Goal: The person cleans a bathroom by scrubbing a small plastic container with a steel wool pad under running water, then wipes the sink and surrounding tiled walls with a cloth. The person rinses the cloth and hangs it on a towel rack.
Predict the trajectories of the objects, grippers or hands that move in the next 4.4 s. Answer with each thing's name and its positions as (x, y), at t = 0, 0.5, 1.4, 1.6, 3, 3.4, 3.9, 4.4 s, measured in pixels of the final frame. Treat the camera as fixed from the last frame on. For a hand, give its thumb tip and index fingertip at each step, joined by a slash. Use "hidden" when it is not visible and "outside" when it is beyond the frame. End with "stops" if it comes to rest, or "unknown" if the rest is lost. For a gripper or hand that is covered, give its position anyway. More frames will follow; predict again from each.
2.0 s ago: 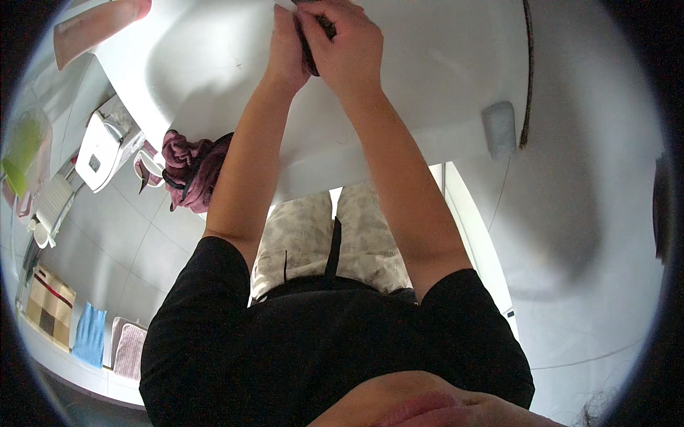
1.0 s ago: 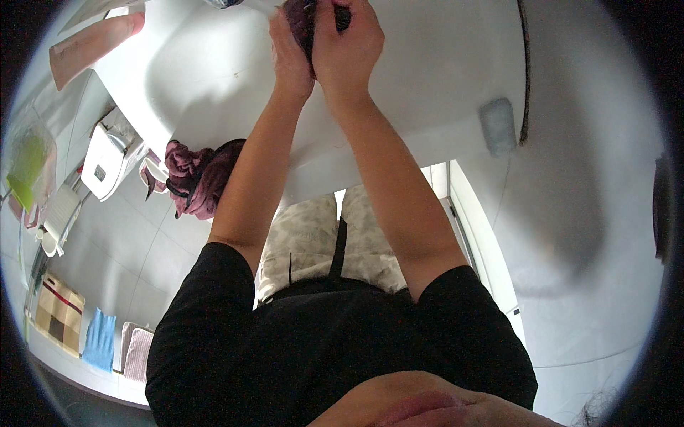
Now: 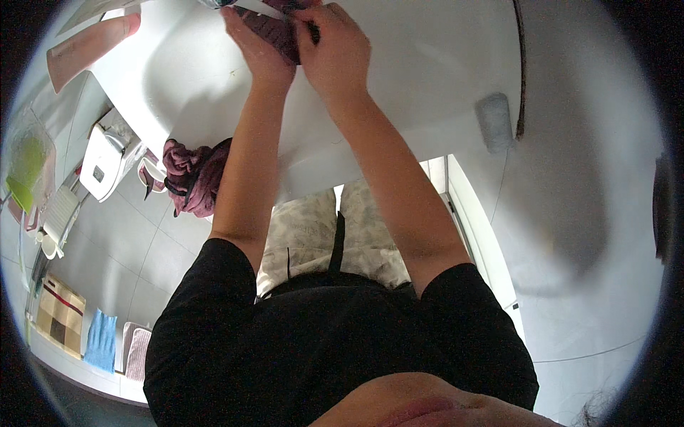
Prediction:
purple plastic soap dish: (274, 32) (284, 21) (253, 48) (229, 29) (374, 132) (289, 242) (255, 335) (291, 339)
steel wool pad: (311, 32) (312, 61) (358, 44) (342, 43) (348, 15) stops
pale bar of soap: (494, 122) (494, 122) (494, 122) (494, 122) (473, 128) (310, 306) (254, 336) (289, 340)
left hand: (229, 3)/outside outside (259, 23)/(258, 4) (247, 33)/(241, 12) (341, 73)/(377, 70) (201, 214)/(277, 166) (233, 326)/(227, 314) (291, 347)/(283, 334)
right hand: (299, 24)/(303, 20) (296, 55)/(301, 50) (358, 47)/(358, 28) (352, 53)/(345, 35) (460, 110)/(456, 70) (327, 268)/(309, 274) (280, 336)/(241, 332) (298, 337)/(281, 327)

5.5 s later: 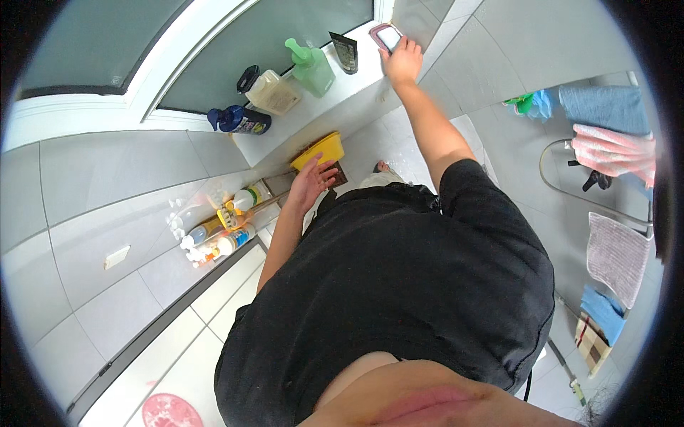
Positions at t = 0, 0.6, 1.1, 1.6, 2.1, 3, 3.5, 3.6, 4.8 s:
steel wool pad: (367, 377) (367, 377) (367, 377) (367, 377) (367, 377) (374, 373) (379, 379) (381, 381) (380, 374)
left hand: (313, 159)/(322, 154) (355, 176)/(364, 175) (387, 301)/(389, 298) (362, 326)/(363, 322) (370, 368)/(368, 366) (386, 362)/(390, 364) stops
right hand: (382, 51)/(404, 38) (411, 175)/(415, 174) (397, 339)/(398, 333) (346, 365)/(347, 361) (345, 367)/(347, 370) (377, 372)/(378, 371) (379, 379)/(378, 377) (384, 376)/(383, 378) (372, 361)/(379, 367)

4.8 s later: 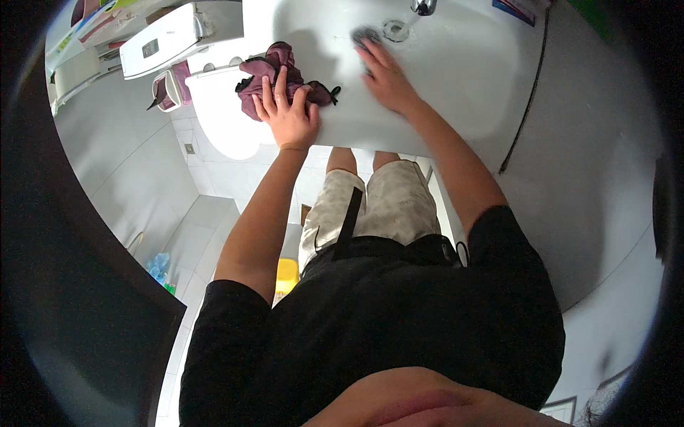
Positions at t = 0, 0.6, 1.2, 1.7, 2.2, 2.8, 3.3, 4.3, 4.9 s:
steel wool pad: (366, 38) (478, 58) (470, 86) (347, 83) (507, 140) (442, 81) (306, 66) (405, 41) (340, 50)
purple cloth: (277, 82) (277, 82) (277, 82) (275, 83) (288, 77) (258, 124) (293, 157) (285, 192) (286, 187)
left hand: (310, 104)/(311, 92) (312, 102)/(312, 92) (313, 102)/(311, 88) (311, 99)/(308, 79) (305, 97)/(272, 65) (255, 134)/(233, 114) (275, 161)/(275, 139) (276, 194)/(276, 173) (272, 193)/(273, 174)
right hand: (368, 74)/(363, 48) (448, 82)/(459, 60) (443, 104)/(447, 87) (345, 100)/(343, 84) (461, 135)/(480, 124) (418, 91)/(419, 76) (305, 98)/(297, 77) (400, 63)/(397, 43) (346, 71)/(340, 51)

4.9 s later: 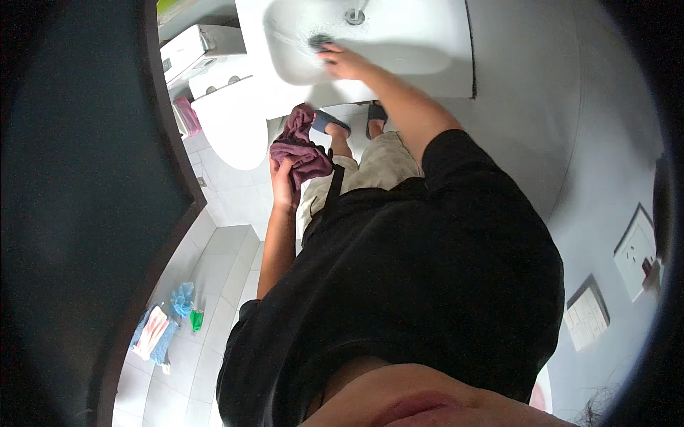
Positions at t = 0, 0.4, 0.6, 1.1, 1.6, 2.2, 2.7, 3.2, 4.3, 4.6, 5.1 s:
steel wool pad: (321, 44) (419, 32) (356, 46) (366, 38) outside (280, 2) (310, 206) (327, 217) hidden hidden hidden
purple cloth: (299, 146) (299, 148) (295, 155) (295, 154) (296, 153) (313, 120) (370, 168) (347, 167) outside outside outside
left hand: (288, 155)/(286, 144) (287, 156)/(284, 144) (287, 161)/(282, 149) (291, 165)/(284, 154) (294, 160)/(284, 154) (310, 139)/(303, 145) (374, 164)/(372, 173) (346, 168)/(344, 176) outside outside outside
right hand: (329, 64)/(321, 51) (408, 52)/(409, 38) (348, 63)/(349, 56) (375, 64)/(366, 51) (370, 2)/outside (291, 11)/(283, 13) (323, 194)/(315, 197) (302, 160)/(307, 158) outside outside outside

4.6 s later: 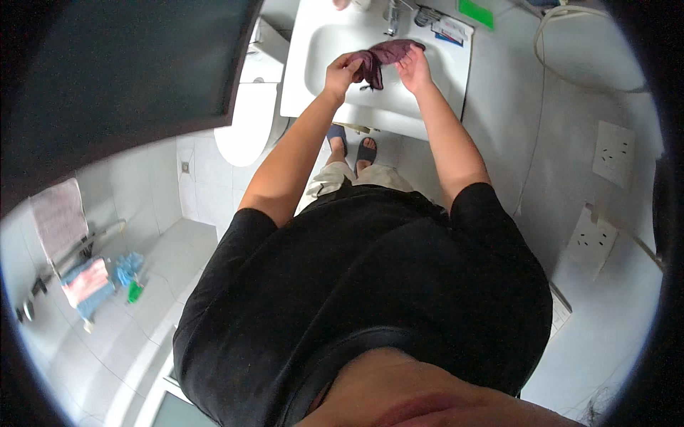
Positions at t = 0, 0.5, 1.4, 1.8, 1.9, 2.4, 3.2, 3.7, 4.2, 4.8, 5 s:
purple cloth: (379, 60) (393, 59) (391, 57) (369, 57) (366, 60) (379, 63) (397, 62) (373, 50) (365, 55) (395, 51) (384, 65)
left hand: (356, 62)/(358, 58) (386, 48)/(385, 43) (390, 27)/(406, 35) (385, 41)/(390, 44) (377, 50)/(381, 50) (380, 59)/(374, 61) (379, 39)/(375, 37) (346, 15)/(357, 12) (295, 48)/(296, 48) (381, 54)/(390, 49) (363, 42)/(378, 43)
right hand: (407, 45)/(399, 45) (386, 65)/(390, 56) (390, 87)/(389, 81) (398, 48)/(381, 49) (390, 39)/(372, 39) (394, 38)/(379, 40) (430, 75)/(435, 77) (348, 70)/(359, 40) (413, 51)/(403, 44) (431, 55)/(424, 47) (399, 84)/(397, 79)

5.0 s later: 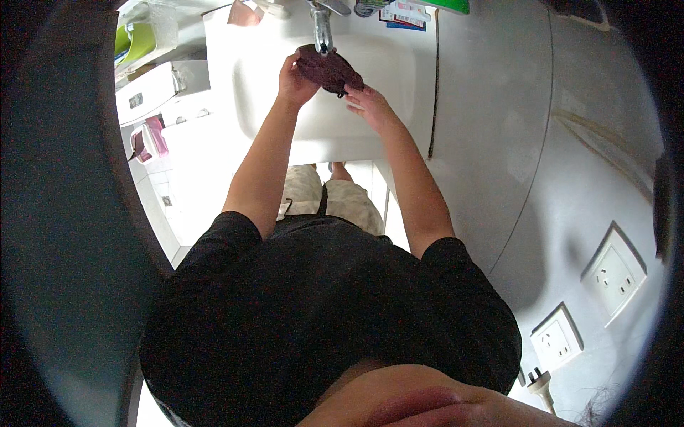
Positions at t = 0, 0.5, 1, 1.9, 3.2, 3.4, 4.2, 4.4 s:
purple cloth: (330, 70) (316, 85) (324, 94) (353, 104) (343, 104) (344, 117) (362, 134) (366, 138)
left hand: (299, 51)/(318, 46) (304, 58)/(308, 63) (321, 59)/(325, 60) (330, 99)/(354, 86) (327, 105)/(336, 82) (329, 106)/(337, 95) (345, 135)/(344, 122) (351, 169)/(351, 141)
right hand: (351, 89)/(349, 82) (328, 50)/(337, 8) (337, 78)/(312, 86) (339, 112)/(340, 115) (334, 107)/(336, 105) (329, 122)/(336, 127) (325, 146)/(329, 122) (365, 150)/(373, 132)

